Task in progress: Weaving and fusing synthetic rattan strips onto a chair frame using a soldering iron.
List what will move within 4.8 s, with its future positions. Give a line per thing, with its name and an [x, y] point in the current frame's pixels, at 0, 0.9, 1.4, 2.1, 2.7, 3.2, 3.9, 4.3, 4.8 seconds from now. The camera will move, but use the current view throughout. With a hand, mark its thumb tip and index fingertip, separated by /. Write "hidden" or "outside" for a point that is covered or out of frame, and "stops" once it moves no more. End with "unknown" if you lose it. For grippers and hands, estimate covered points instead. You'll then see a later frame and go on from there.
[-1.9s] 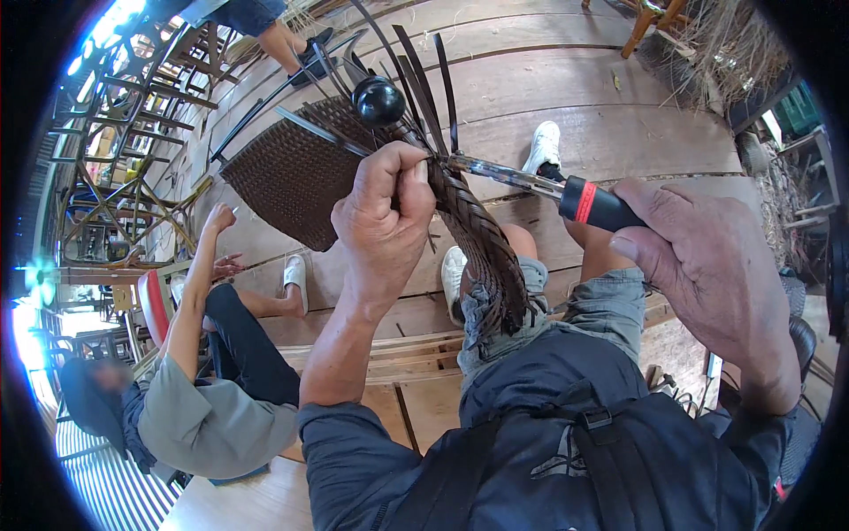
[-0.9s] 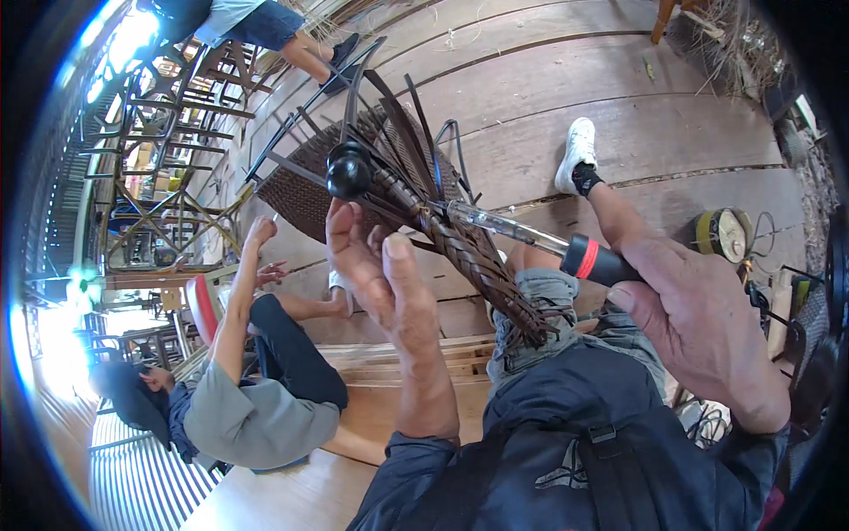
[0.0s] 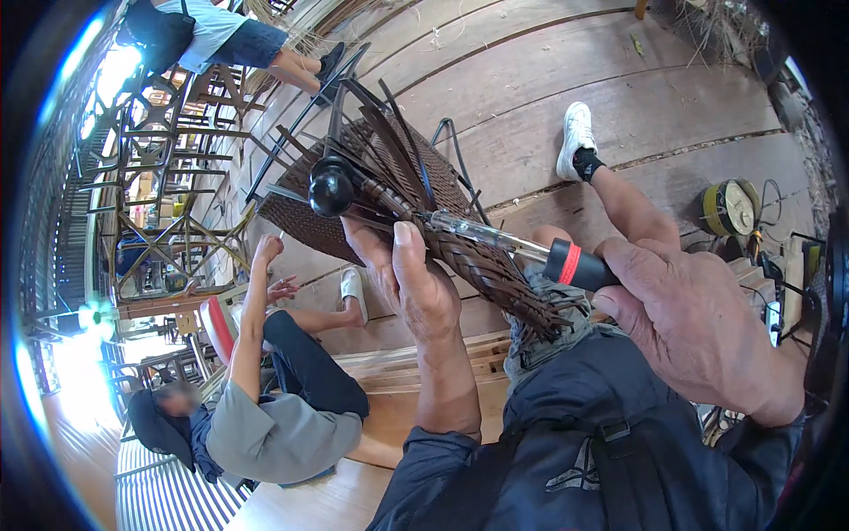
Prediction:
black and red soldering iron: [557, 259] [555, 254] [646, 193] [605, 244] [585, 231] [565, 229] [568, 202] [571, 188] [569, 174]
brown woven rattan chair with black metal frame: [398, 199] [407, 194] [428, 200] [429, 201] [416, 203] [396, 204] [389, 206] stops
left hand: [398, 230]/[353, 189] [395, 227]/[353, 190] [398, 222]/[368, 181] [348, 223]/[336, 198] [374, 212]/[356, 187] [431, 264]/[401, 245] [440, 264]/[406, 246] [458, 263]/[414, 246] [453, 265]/[416, 243]
right hand: [614, 309]/[610, 258] [614, 302]/[611, 247] [684, 233]/[672, 201] [635, 256]/[625, 222] [627, 251]/[619, 210] [610, 246]/[612, 219] [631, 231]/[607, 168] [631, 209]/[612, 146] [634, 190]/[616, 135]

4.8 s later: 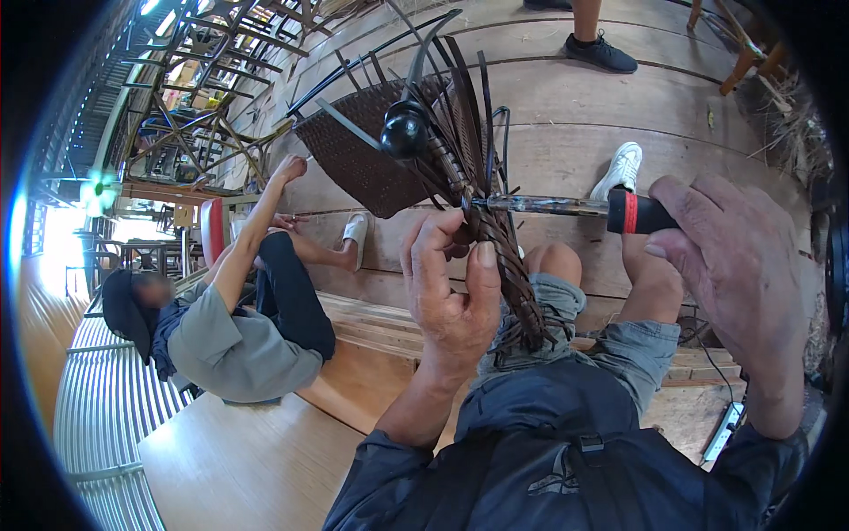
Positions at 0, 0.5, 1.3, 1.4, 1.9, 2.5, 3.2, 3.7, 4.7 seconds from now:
black and red soldering iron: [617, 211] [710, 215] [654, 220] [640, 227] [637, 225] [593, 238] [605, 237] [586, 244] [588, 207]
brown woven rattan chair with black metal frame: [431, 173] [424, 171] [425, 169] [425, 169] [471, 181] [464, 182] [452, 195] [449, 200] [452, 183]
left hand: [479, 249]/[453, 216] [451, 217]/[494, 199] [434, 177]/[363, 154] [409, 202]/[325, 188] [460, 178]/[429, 171] [416, 178]/[406, 183] [399, 169]/[348, 135] [420, 178]/[347, 149] [381, 191]/[355, 164]
right hand: [667, 250]/[671, 197] [727, 260]/[732, 232] [588, 259]/[583, 207] [580, 268]/[572, 216] [604, 236]/[595, 223] [574, 254]/[567, 249] [585, 253]/[578, 250] [568, 264]/[562, 261] [562, 237]/[553, 233]

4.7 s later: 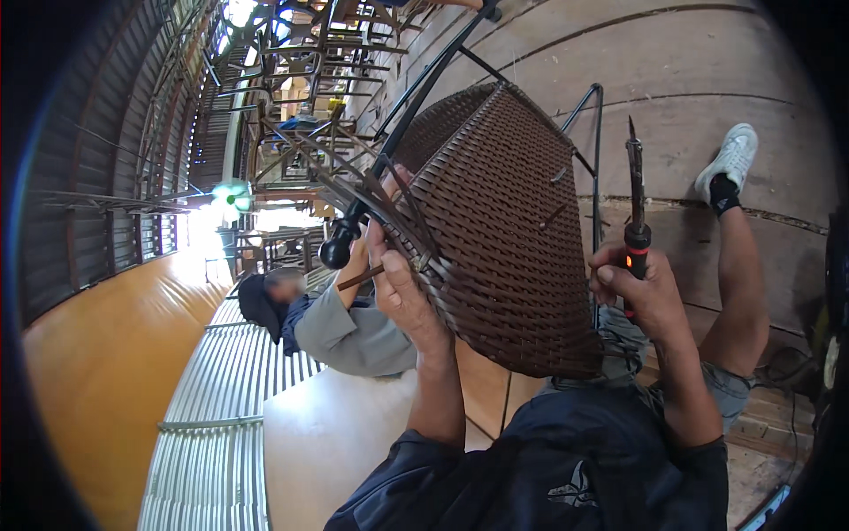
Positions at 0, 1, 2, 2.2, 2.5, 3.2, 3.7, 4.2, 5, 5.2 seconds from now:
black and red soldering iron: [638, 231] [583, 255] [517, 244] [521, 260] [528, 271] [464, 302] [463, 290] [441, 301] [429, 284] [437, 285]
brown woven rattan chair with black metal frame: [491, 212] [472, 196] [453, 205] [451, 207] [448, 205] [451, 217] [455, 209] [451, 214] stops
left hand: [383, 257]/[380, 223] [414, 240]/[402, 207] [441, 222]/[421, 194] [447, 220]/[423, 192] [455, 218]/[427, 188] [449, 219]/[408, 194] [448, 217]/[424, 186] [452, 218]/[408, 194] stops
right hand: [600, 269]/[594, 263] [542, 310]/[541, 303] [486, 286]/[480, 247] [496, 284]/[487, 257] [505, 284]/[494, 257] [444, 417]/[402, 306] [446, 382]/[423, 287] [417, 397]/[380, 291] [403, 384]/[363, 269] [406, 381]/[366, 259]

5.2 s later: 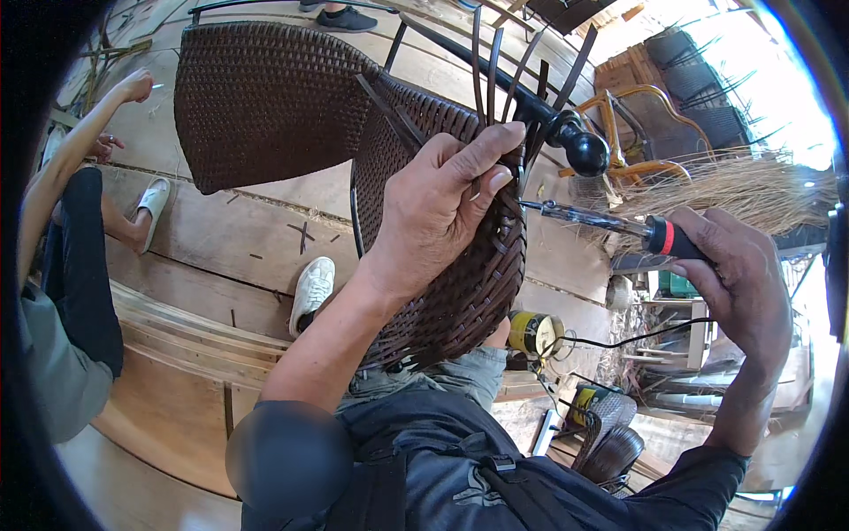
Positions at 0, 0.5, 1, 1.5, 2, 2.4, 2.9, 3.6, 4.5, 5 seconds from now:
black and red soldering iron: [653, 235] [654, 237] [654, 237] [655, 234] [656, 237] [648, 241] [632, 241] [604, 184] [603, 183] [585, 181]
brown woven rattan chair with black metal frame: [378, 159] [376, 158] [375, 160] [375, 159] [375, 161] [393, 154] [390, 151] [373, 160] [375, 180] [393, 144]
left hand: [502, 174]/[518, 125] [500, 174]/[517, 124] [503, 177]/[519, 126] [503, 177]/[519, 126] [502, 178]/[521, 128] [496, 174]/[511, 127] [479, 163]/[489, 122] [509, 177]/[525, 127] [514, 190]/[532, 141] [491, 180]/[505, 127]
right hand: [678, 267]/[678, 219] [678, 271]/[675, 225] [677, 270]/[677, 224] [680, 269]/[677, 223] [679, 271]/[676, 222] [682, 273]/[682, 222] [672, 286]/[684, 240] [545, 199]/[551, 201] [554, 202]/[540, 179] [530, 192]/[531, 191]

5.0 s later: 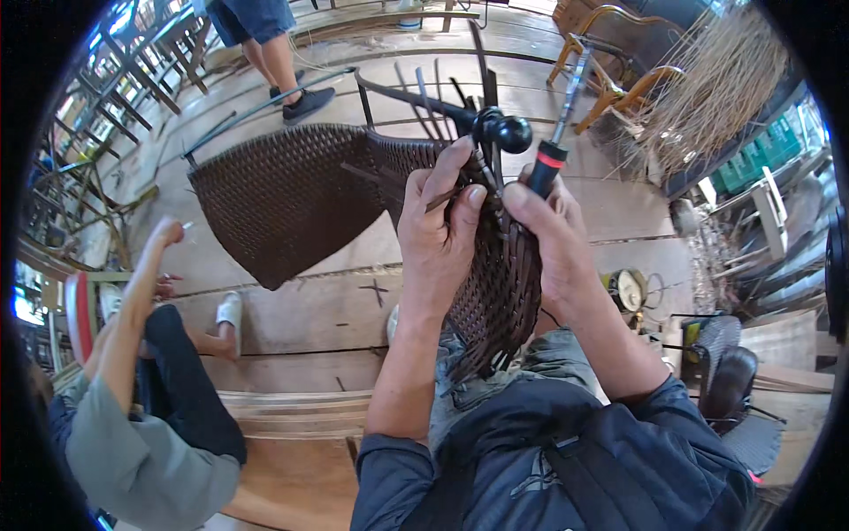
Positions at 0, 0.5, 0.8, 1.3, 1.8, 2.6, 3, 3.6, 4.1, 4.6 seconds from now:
black and red soldering iron: [553, 146] [686, 168] [563, 333] [463, 352] [470, 319] [472, 317] [470, 320] [470, 321] [470, 318] [481, 317]
right hand: [511, 181]/[517, 177] [660, 211]/[651, 193] [539, 433]/[536, 392] [441, 487]/[390, 447] [448, 443]/[397, 414] [449, 438]/[399, 408] [446, 441]/[396, 414] [446, 434]/[397, 410] [446, 436]/[402, 403] [467, 432]/[414, 407]

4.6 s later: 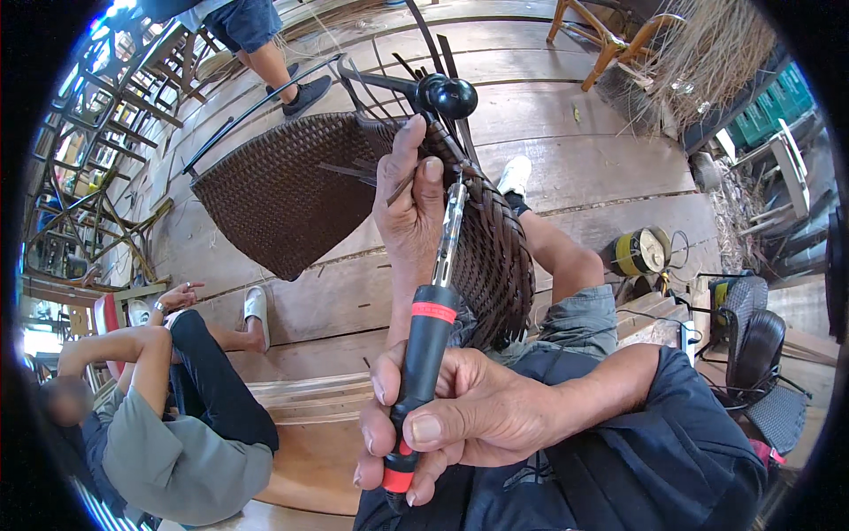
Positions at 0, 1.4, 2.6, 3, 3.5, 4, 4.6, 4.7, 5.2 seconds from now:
brown woven rattan chair with black metal frame: [371, 192] [364, 189] [362, 185] [358, 182] [360, 182] [360, 182] stops
left hand: [436, 164]/[415, 127] [422, 182]/[399, 141] [433, 176]/[413, 132] [439, 171]/[420, 127] stops
right hand: [420, 419]/[373, 391] [424, 403]/[376, 384] [425, 400]/[387, 392] [430, 397]/[382, 380] [438, 393]/[383, 366] [449, 388]/[387, 374] [452, 384]/[408, 389] [458, 383]/[412, 393] [442, 388]/[403, 385]

